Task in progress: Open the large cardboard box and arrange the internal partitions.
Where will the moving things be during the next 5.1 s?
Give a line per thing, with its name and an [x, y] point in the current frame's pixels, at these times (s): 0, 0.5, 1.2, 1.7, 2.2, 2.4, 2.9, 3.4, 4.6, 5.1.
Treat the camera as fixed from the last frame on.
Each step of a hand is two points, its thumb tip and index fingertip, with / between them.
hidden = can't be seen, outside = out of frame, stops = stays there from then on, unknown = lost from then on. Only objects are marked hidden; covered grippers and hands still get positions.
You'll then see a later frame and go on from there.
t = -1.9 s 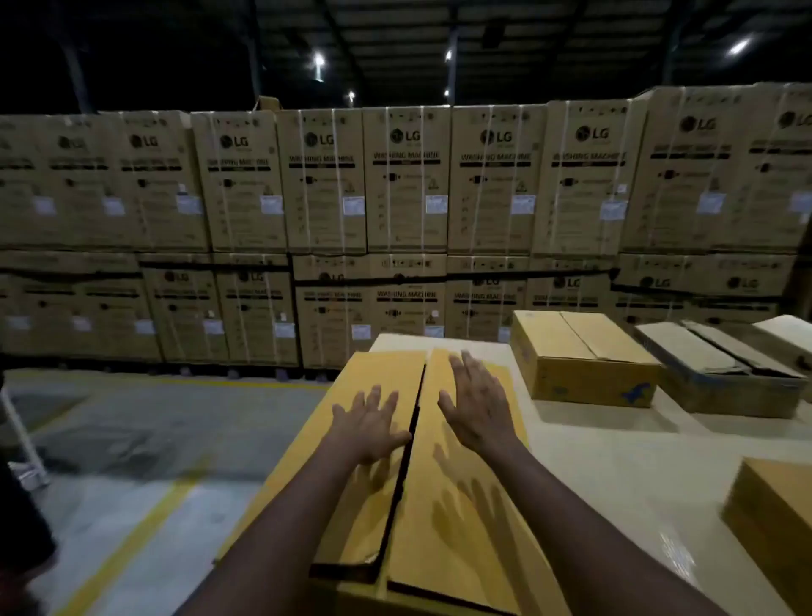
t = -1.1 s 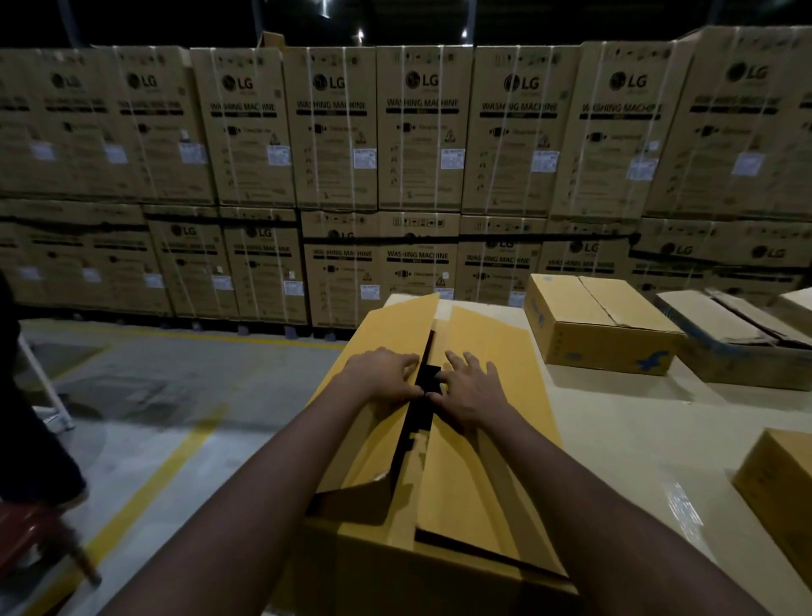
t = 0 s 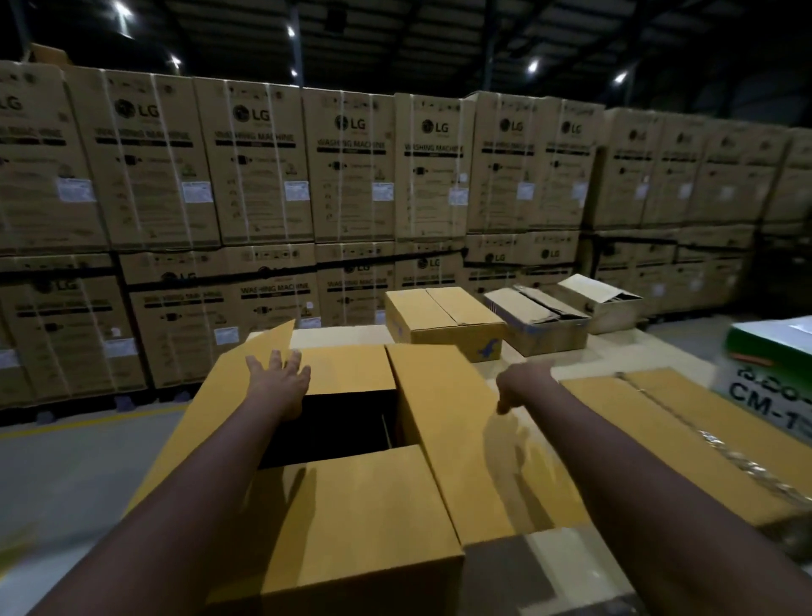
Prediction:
large yellow-brown cardboard box: [349, 464] [323, 473] [303, 478] [328, 489] [330, 445] [323, 450] [322, 476] [323, 502] [323, 505] [313, 512]
left hand: [299, 400]/[306, 363] [261, 387]/[268, 359] [119, 428]/[107, 391] [191, 424]/[187, 397] [208, 408]/[203, 375] [213, 402]/[207, 370] [209, 400]/[210, 367] [191, 444]/[194, 401] [20, 421]/[87, 404] [126, 508]/[113, 516]
right hand: [500, 412]/[511, 391] [359, 363]/[365, 324] [242, 378]/[249, 335] [291, 382]/[290, 379] [310, 302]/[283, 276] [299, 319]/[294, 290] [298, 351]/[307, 343] [285, 397]/[295, 376] [248, 421]/[283, 428] [269, 458]/[293, 412]

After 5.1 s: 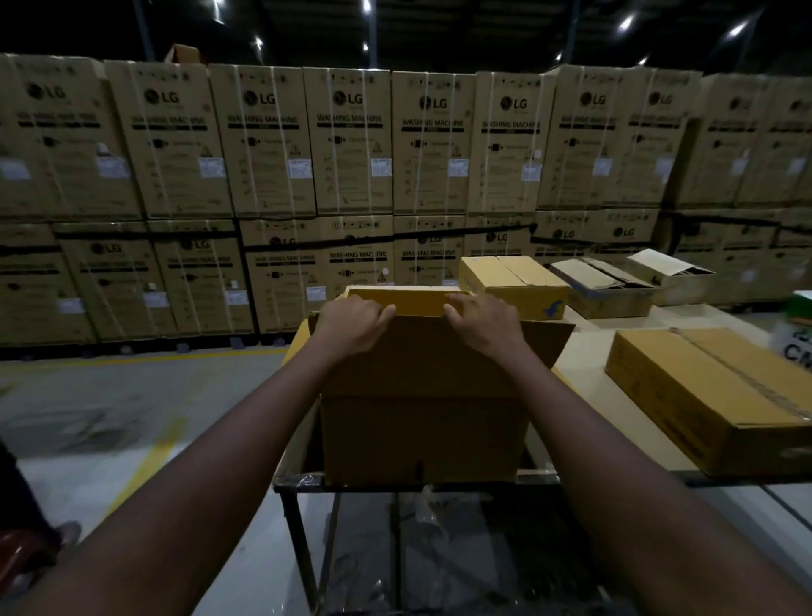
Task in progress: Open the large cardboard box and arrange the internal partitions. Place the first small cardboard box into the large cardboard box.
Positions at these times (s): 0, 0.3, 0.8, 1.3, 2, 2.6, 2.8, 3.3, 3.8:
large yellow-brown cardboard box: [425, 387] [425, 400] [431, 397] [424, 376] [450, 367] [446, 362] [437, 352] [427, 424] [427, 424]
left hand: [393, 309]/[370, 324] [423, 367]/[410, 339] [446, 470]/[439, 403] [531, 379]/[521, 350] [546, 369]/[529, 350] [538, 349]/[524, 330] [523, 334]/[511, 319] [517, 304]/[504, 289] [501, 285]/[486, 279]
right hand: [446, 303]/[449, 289] [437, 367]/[437, 298] [469, 397]/[481, 349] [539, 351]/[548, 328] [592, 340]/[594, 322] [572, 323]/[571, 310] [560, 319]/[558, 306] [549, 298]/[549, 288] [542, 283]/[545, 280]

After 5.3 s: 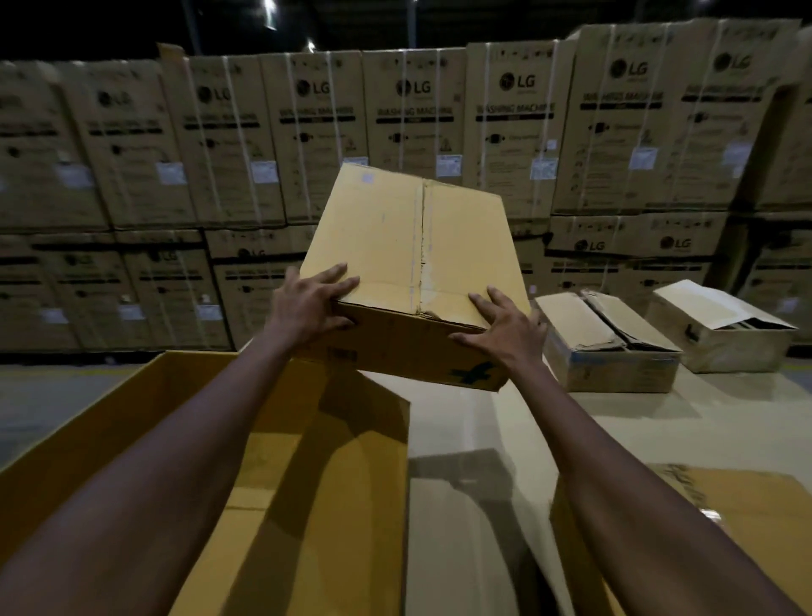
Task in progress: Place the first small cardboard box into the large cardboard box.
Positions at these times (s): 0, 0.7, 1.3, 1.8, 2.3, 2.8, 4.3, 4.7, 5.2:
small cardboard box with blue logo: [416, 277] [159, 330] [106, 428] [117, 527] [155, 509] [186, 507] [155, 512] [143, 506] [153, 510]
left hand: [350, 322]/[355, 272] outside/[1, 326] outside outside [28, 600]/[79, 523] outside/[134, 521] outside/[21, 451] outside outside/[9, 440]
right hand: [449, 335]/[474, 291] [132, 407]/[202, 338] [12, 548]/[115, 451] outside/[115, 512] [86, 576]/[137, 513] [150, 540]/[192, 487] [88, 554]/[130, 515] [106, 511]/[136, 495] [187, 471]/[194, 440]

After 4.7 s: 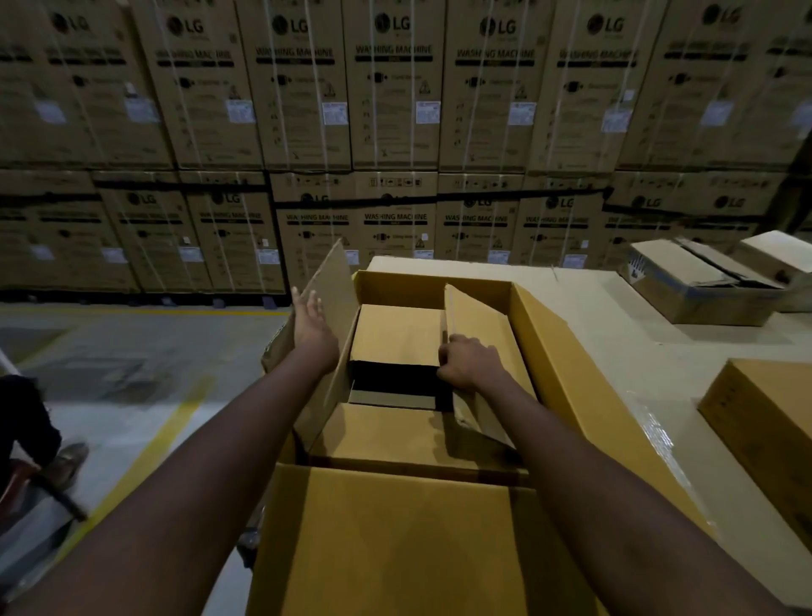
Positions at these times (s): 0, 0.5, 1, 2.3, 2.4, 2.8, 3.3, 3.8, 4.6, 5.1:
small cardboard box with blue logo: [412, 381] [429, 386] [428, 390] [429, 362] [429, 357] [430, 358] [431, 367] [431, 383] [436, 368] [434, 368]
left hand: [330, 350]/[320, 316] [343, 371]/[337, 320] [347, 378]/[337, 336] [382, 294]/[372, 257] [376, 293]/[368, 253] [371, 304]/[364, 268] [377, 332]/[370, 303] [424, 399]/[429, 377] [394, 340]/[398, 346] [383, 361]/[380, 320]
right hand: [438, 370]/[443, 364] [530, 335]/[513, 318] [548, 370]/[557, 340] [486, 290]/[477, 266] [488, 276]/[476, 250] [468, 295]/[471, 265] [474, 300]/[475, 274] [486, 305]/[486, 275] [487, 295]/[494, 260] [516, 329]/[528, 280]

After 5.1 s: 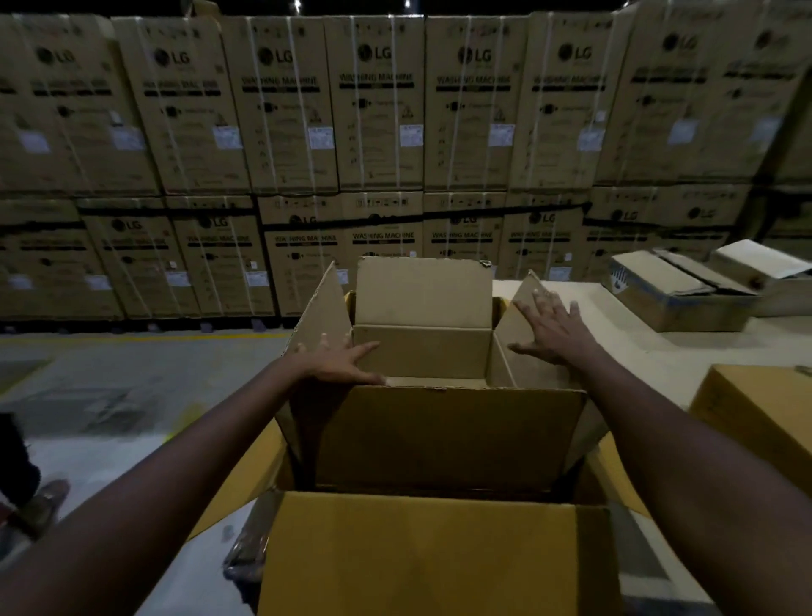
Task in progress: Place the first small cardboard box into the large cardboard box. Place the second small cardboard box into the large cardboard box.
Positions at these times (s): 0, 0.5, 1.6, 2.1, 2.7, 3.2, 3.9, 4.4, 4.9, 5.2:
small cardboard box with blue logo: [431, 387] [421, 390] [423, 401] [428, 404] [427, 403] [426, 406] [485, 375] stops
flat cardboard box sealed with printed tape: [761, 419] [761, 419] [761, 419] [761, 419] [761, 419] [761, 419] [761, 419] [761, 419] outside outside
left hand: [381, 382]/[375, 341] [328, 376]/[304, 337] [349, 370]/[338, 322] [298, 391]/[287, 341] [329, 381]/[318, 325] [354, 366]/[342, 311] [619, 335]/[604, 274] outside outside outside
right hand: [509, 345]/[518, 297] [533, 373]/[549, 329] [531, 370]/[547, 325] [539, 383]/[554, 339] [529, 371]/[542, 327] [531, 354]/[549, 308] [701, 350]/[731, 319] outside outside outside

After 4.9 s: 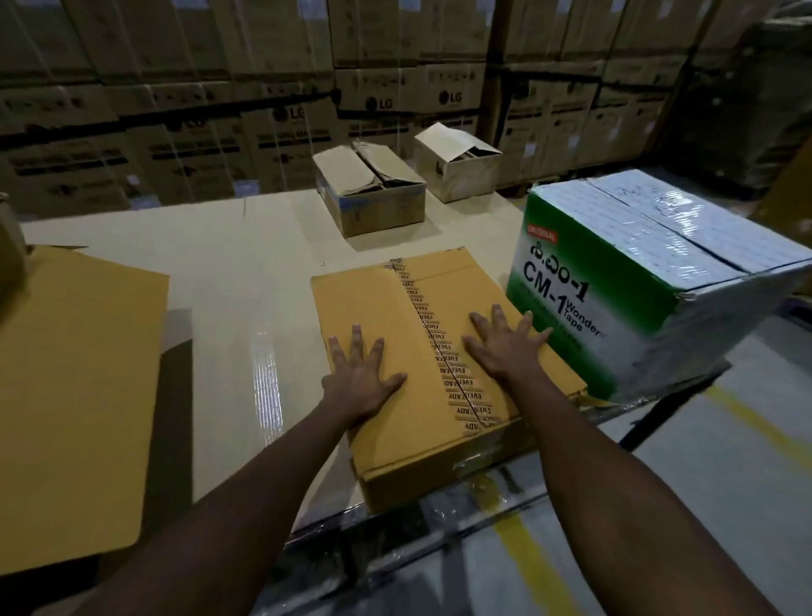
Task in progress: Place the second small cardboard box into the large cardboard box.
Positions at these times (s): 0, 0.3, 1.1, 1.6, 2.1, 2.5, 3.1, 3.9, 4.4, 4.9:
small cardboard box with blue logo: [10, 254] [10, 254] [10, 254] [10, 254] [10, 254] [10, 254] [10, 254] [10, 254] [10, 254] outside
flat cardboard box sealed with printed tape: [434, 368] [432, 365] [376, 386] [187, 231] hidden outside outside outside hidden hidden
left hand: [406, 375]/[377, 336] [407, 372]/[371, 329] [356, 386]/[318, 344] [234, 227]/[193, 145] outside unknown
right hand: [463, 337]/[476, 313] [452, 344]/[471, 313] [409, 368]/[429, 337] [328, 231]/[372, 200] outside outside outside outside outside outside

